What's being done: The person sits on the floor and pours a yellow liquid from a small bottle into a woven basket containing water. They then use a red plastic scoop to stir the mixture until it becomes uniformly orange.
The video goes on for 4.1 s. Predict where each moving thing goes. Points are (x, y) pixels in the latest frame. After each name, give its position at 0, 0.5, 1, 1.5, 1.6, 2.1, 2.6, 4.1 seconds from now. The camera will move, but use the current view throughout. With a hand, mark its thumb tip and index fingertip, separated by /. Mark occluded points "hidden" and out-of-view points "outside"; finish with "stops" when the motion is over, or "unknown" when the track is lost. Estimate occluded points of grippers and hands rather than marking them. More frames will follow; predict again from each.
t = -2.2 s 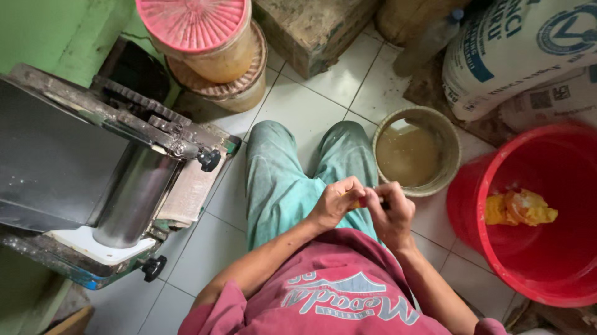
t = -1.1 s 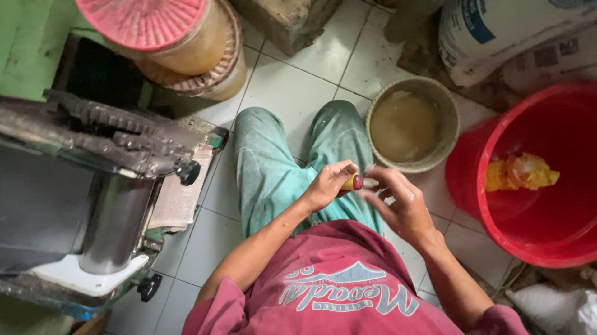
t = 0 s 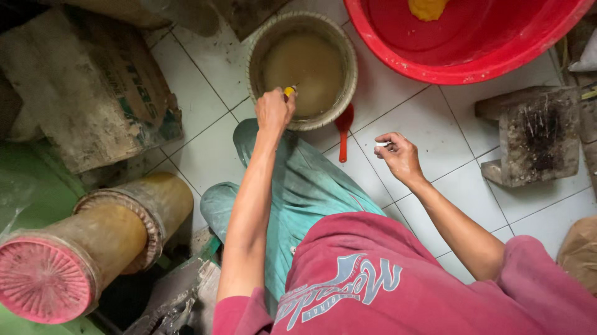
small yellow bottle: (288, 92) (276, 92) (292, 95) (287, 91) (286, 101) (270, 101) (285, 117) (281, 192)
small white bottle cap: (382, 144) (383, 135) (382, 136) (377, 135) (377, 136) (374, 136) (355, 117) hidden
left hand: (295, 91)/(284, 99) (279, 93)/(270, 97) (297, 96)/(288, 101) (291, 91)/(283, 96) (291, 100)/(284, 106) (274, 99)/(269, 105) (280, 121)/(290, 117) (278, 193)/(288, 191)
right hand: (378, 149)/(378, 142) (379, 140)/(379, 133) (378, 140)/(378, 133) (373, 139)/(374, 133) (373, 141)/(373, 134) (370, 141)/(371, 135) (353, 121)/(352, 113) (285, 199)/(281, 190)

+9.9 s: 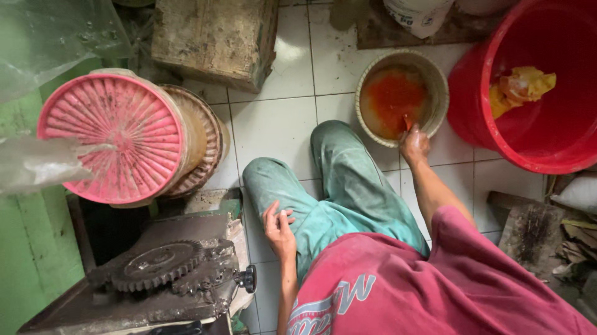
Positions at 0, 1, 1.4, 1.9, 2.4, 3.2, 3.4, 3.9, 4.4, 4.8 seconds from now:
red plastic scoop: (408, 124) (398, 90) (396, 105) (410, 128) (410, 93) (389, 86) (400, 77) (407, 68) (422, 80) (421, 116)
left hand: (282, 212)/(279, 202) (283, 213)/(279, 203) (278, 167)/(271, 160) (272, 131)/(241, 125) (285, 135)/(238, 124) (269, 117)/(238, 117) (269, 118)/(239, 119) (269, 122)/(239, 122) (271, 126)/(240, 125) (276, 130)/(242, 129)
right hand: (403, 126)/(410, 125) (391, 93)/(394, 89) (395, 113)/(398, 110) (411, 139)/(415, 137) (408, 100)/(411, 102) (397, 95)/(399, 94) (408, 87)/(408, 83) (419, 70)/(420, 73) (423, 86)/(422, 79) (418, 113)/(424, 115)

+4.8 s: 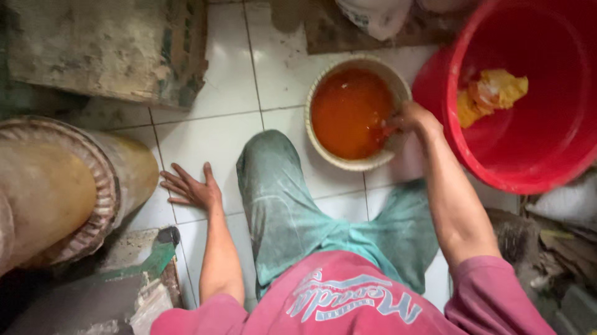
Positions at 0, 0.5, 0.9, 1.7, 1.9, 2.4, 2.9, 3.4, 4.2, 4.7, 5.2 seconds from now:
red plastic scoop: (382, 129) (369, 153) (354, 152) (348, 118) (365, 111) (397, 114) (387, 111) (345, 115) (361, 153) (373, 117) (337, 137)
left hand: (207, 153)/(162, 155) (303, 188)/(264, 161) (303, 194)/(263, 168) (291, 199)/(251, 174) (290, 197)/(250, 174) (276, 195)/(244, 175) (286, 159)/(266, 135) (318, 133)/(315, 116) (316, 135)/(315, 127) stops
right hand: (378, 126)/(386, 127) (369, 141)/(373, 153) (357, 136)/(354, 150) (351, 104)/(348, 116) (358, 106)/(363, 105) (402, 126)/(409, 116) (384, 108)/(390, 103) (342, 118)/(345, 114) (368, 160)/(370, 158) (373, 116)/(373, 117) (337, 140)/(336, 135)

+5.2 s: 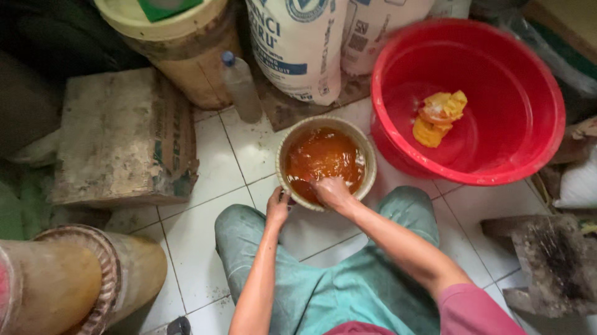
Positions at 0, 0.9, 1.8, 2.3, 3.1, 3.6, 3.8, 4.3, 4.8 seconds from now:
red plastic scoop: (312, 184) (328, 159) (347, 174) (307, 176) (327, 176) (317, 160) (316, 155) (323, 176) (338, 197)
right hand: (313, 186)/(311, 183) (328, 158)/(323, 157) (353, 179)/(346, 173) (312, 182)/(311, 182) (334, 182)/(333, 182) (321, 164)/(320, 162) (321, 157)/(319, 156) (326, 181)/(327, 179) (345, 202)/(345, 197)

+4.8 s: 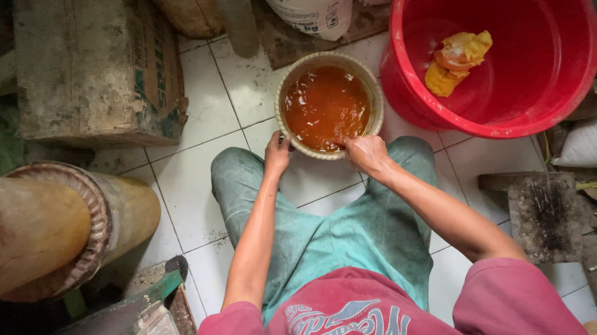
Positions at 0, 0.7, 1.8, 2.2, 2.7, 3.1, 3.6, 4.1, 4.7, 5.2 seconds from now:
red plastic scoop: (340, 142) (321, 105) (340, 105) (307, 125) (346, 127) (325, 101) (325, 143) (336, 103) (331, 144) (331, 105)
right hand: (347, 148)/(348, 143) (322, 106)/(322, 104) (339, 111)/(339, 107) (311, 127)/(309, 123) (353, 131)/(355, 130) (322, 103)/(322, 103) (331, 146)/(335, 145) (338, 106)/(335, 103) (336, 146)/(342, 146) (331, 102)/(330, 102)

